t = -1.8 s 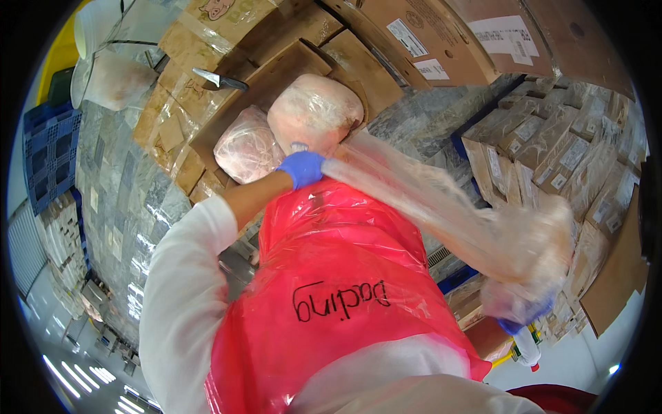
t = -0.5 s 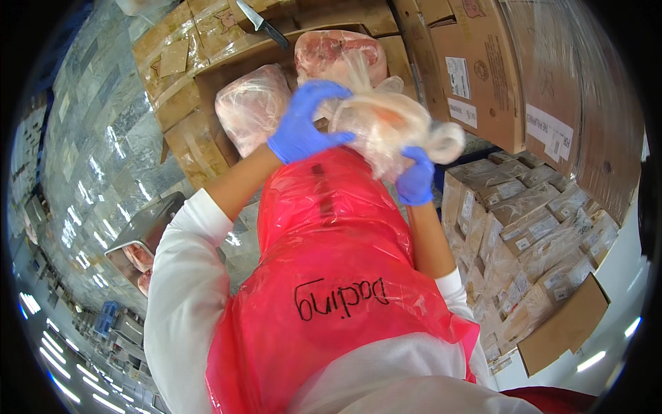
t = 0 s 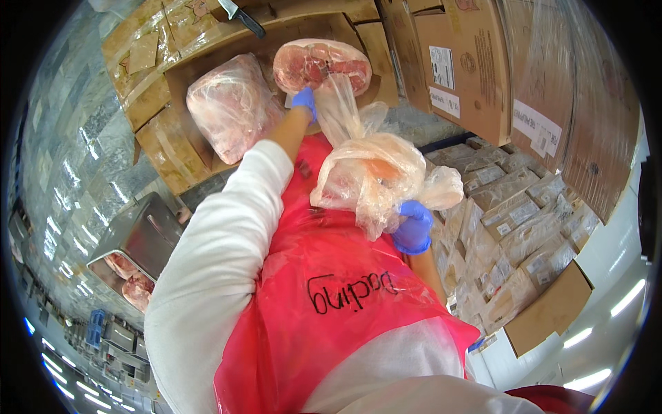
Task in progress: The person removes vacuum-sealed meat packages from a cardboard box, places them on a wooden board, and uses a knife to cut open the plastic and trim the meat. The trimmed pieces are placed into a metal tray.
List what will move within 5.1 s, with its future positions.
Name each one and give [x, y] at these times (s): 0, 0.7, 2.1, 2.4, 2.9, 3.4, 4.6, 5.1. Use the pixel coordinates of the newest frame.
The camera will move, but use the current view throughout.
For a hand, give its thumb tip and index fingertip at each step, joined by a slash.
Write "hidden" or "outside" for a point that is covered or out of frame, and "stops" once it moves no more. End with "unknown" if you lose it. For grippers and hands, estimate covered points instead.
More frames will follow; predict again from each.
large raw pork cut: [322, 67] [322, 67] [322, 67] [322, 67] [287, 78] [291, 61] [292, 73] [292, 73]
clear plastic wrap: [374, 174] [363, 105] [342, 100] [349, 97] [355, 87] [353, 100] [365, 71] [339, 81]
left hand: [324, 98]/[317, 97] [298, 125]/[294, 134] [290, 115]/[285, 114] [303, 124]/[298, 132] [292, 52]/[292, 55] [307, 118]/[298, 124] [340, 111]/[341, 105] [336, 123]/[327, 105]
right hand: [402, 205]/[394, 199] [435, 111]/[421, 93] [407, 101]/[395, 93] [415, 102]/[402, 93] [411, 100]/[401, 93] [414, 132]/[403, 125] [400, 77]/[395, 75] [351, 107]/[352, 93]

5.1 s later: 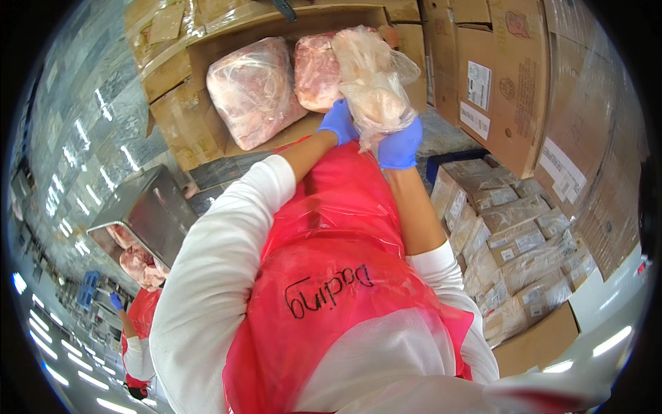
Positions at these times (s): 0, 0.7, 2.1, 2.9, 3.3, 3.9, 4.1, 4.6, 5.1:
large raw pork cut: [324, 72] [324, 72] [363, 87] [370, 85] [390, 90] [356, 68] [357, 68] [328, 72] [324, 84]
clear plastic wrap: [374, 83] [402, 62] [392, 75] [392, 64] [406, 71] [343, 65] [345, 60] [276, 105] [301, 103]
left hand: [362, 125]/[357, 103] [420, 89]/[428, 91] [373, 63]/[370, 59] [372, 54]/[368, 54] [407, 69]/[416, 64] [362, 91]/[348, 82] [358, 90]/[343, 91] [291, 103]/[285, 95] [317, 125]/[311, 127]
right hand: [385, 116]/[388, 101] [440, 53]/[423, 44] [369, 101]/[374, 96] [391, 90]/[401, 84] [392, 91]/[394, 89] [309, 119]/[315, 130] [306, 126]/[312, 138] [313, 113]/[317, 97] [301, 128]/[305, 128]

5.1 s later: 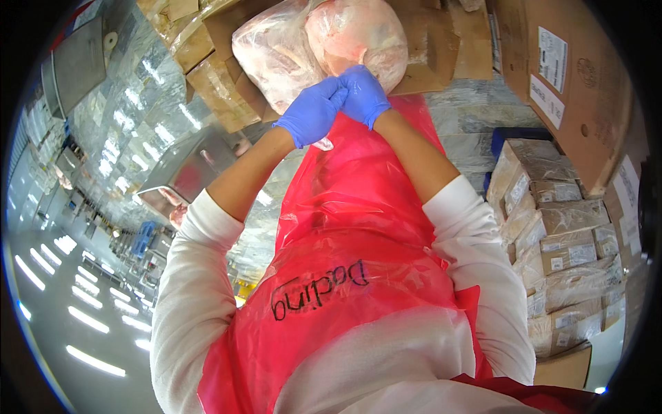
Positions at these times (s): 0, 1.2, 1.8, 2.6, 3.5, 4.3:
large raw pork cut: [357, 43] [381, 48] [414, 45] [369, 11] stops
clear plastic wrap: [329, 67] [337, 84] [392, 71] [394, 116] [404, 99] [399, 73]
left hand: [346, 94]/[341, 95] [366, 155]/[365, 149] [400, 125]/[413, 112] [387, 70]/[395, 65] [420, 13]/outside [373, 51]/[359, 50]
right hand: [332, 95]/[338, 95] [358, 148]/[359, 146] [392, 158]/[391, 156] [416, 189]/[423, 194] [421, 186]/[427, 187] [441, 167]/[440, 166]

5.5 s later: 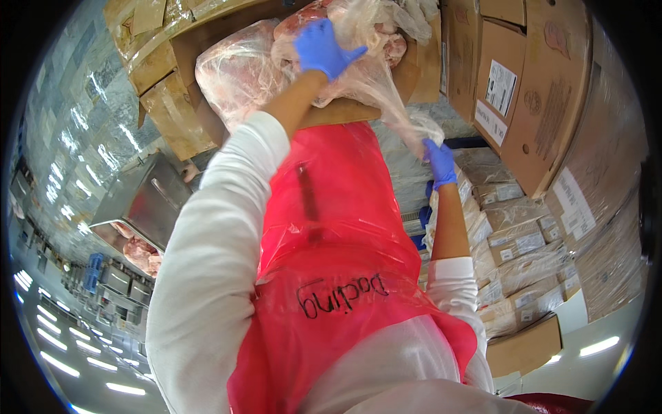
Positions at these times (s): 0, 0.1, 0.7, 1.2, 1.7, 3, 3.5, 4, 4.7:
clear plastic wrap: [378, 72] [380, 72] [407, 32] [396, 45] [394, 48] [382, 41] [383, 41] [383, 40] [385, 30]
black-handled knife: outside outside outside outside [260, 7] [337, 21] [308, 29] [315, 15] outside
left hand: [340, 34]/[324, 21] [363, 47]/[351, 40] [384, 96]/[378, 90] outside [265, 23]/[256, 23] [312, 42]/[313, 22] [284, 48]/[292, 25] [289, 39]/[298, 11] [286, 11]/outside
right hand: [425, 139]/[425, 147] [422, 138]/[424, 143] [381, 49]/[416, 29] [424, 38]/[425, 23] [415, 29]/[414, 20] [398, 29]/[409, 22] [395, 34]/[411, 26] [402, 32]/[411, 22] [400, 28]/[414, 26]

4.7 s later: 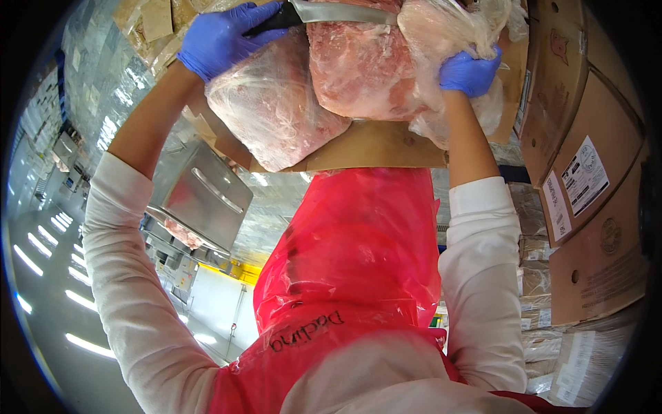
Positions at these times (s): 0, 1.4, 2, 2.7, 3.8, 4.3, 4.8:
large raw pork cut: [367, 64] [412, 89] [418, 89] [427, 130] [447, 147] [444, 140] [464, 179]
clear plastic wrap: [447, 43] [457, 130] [446, 135] [428, 180] [435, 207] [439, 204] [454, 226]
black-handled knife: [305, 12] [363, 101] [463, 112] [442, 131] hidden [413, 181] [426, 175]
left hand: [280, 32]/[281, 6] [297, 122]/[329, 88] [433, 104]/[428, 95] [455, 126]/[434, 106] [390, 150]/[399, 137] [386, 207]/[388, 195] [385, 198]/[388, 175]
right hand: [468, 44]/[488, 44] [443, 188]/[439, 201] [421, 181]/[413, 195] [425, 225]/[418, 238] [416, 255]/[407, 267] [421, 253]/[412, 265] [422, 257]/[415, 267]

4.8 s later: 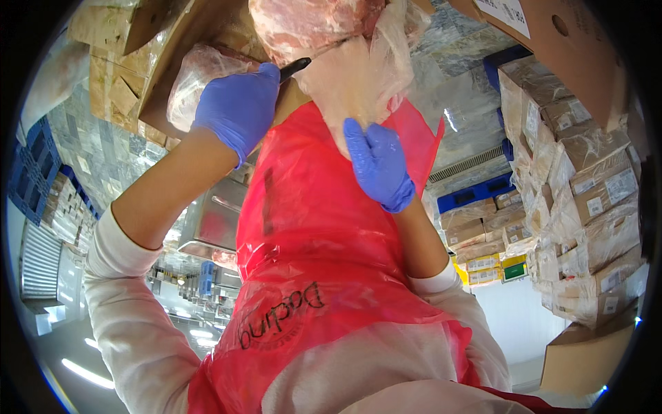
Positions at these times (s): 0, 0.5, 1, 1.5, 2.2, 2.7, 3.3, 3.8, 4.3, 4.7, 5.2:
large raw pork cut: [318, 29] [302, 35] [304, 41] [330, 62] stops
clear plastic wrap: [364, 78] [367, 93] [390, 76] [421, 42] [378, 68] [374, 75] [369, 89] [367, 87] [365, 85] [381, 90] [367, 96]
black-handled knife: [310, 59] [318, 60] [286, 68] [298, 55] [314, 39] [308, 52] [307, 53] [305, 54] [327, 59] hidden hidden
left hand: [266, 92]/[262, 76] [289, 88]/[281, 84] [270, 95]/[252, 91] [337, 71]/[337, 61] [303, 39]/[264, 36] [277, 64]/[268, 59] [280, 38]/[249, 41] [255, 78]/[292, 49] [281, 82]/[330, 56] [340, 56]/[355, 44] outside
right hand: [351, 128]/[362, 147] [380, 156]/[380, 173] [444, 106]/[469, 101] [368, 24]/[375, 6] [342, 80]/[344, 98] [332, 89]/[340, 97] [344, 106]/[345, 122] [340, 110]/[340, 124] [342, 110]/[341, 127] [343, 105]/[341, 122] [331, 119]/[331, 133]

